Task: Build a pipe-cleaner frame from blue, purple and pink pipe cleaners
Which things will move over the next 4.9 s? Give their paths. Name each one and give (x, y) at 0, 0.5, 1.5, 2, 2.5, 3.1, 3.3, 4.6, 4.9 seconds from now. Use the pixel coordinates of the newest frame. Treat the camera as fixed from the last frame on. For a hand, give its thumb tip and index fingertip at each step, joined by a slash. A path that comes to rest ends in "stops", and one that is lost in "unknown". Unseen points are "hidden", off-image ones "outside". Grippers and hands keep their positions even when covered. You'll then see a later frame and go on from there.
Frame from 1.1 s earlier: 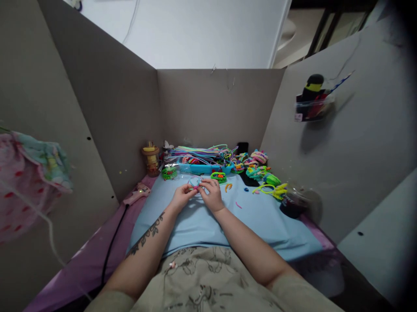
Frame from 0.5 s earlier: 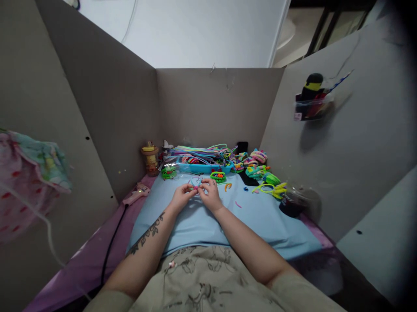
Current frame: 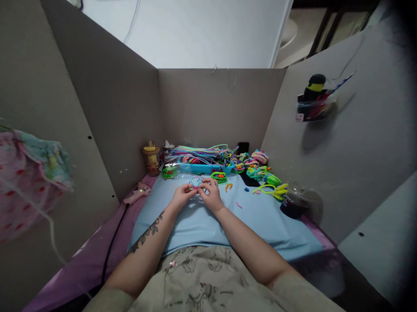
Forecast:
left hand: (198, 191)/(195, 190) (198, 191)/(195, 190) (188, 182)/(186, 183) (185, 181)/(182, 183) (194, 186)/(191, 184) (198, 191)/(195, 190) (198, 192)/(197, 191) (195, 186)/(193, 193) (195, 186)/(194, 192)

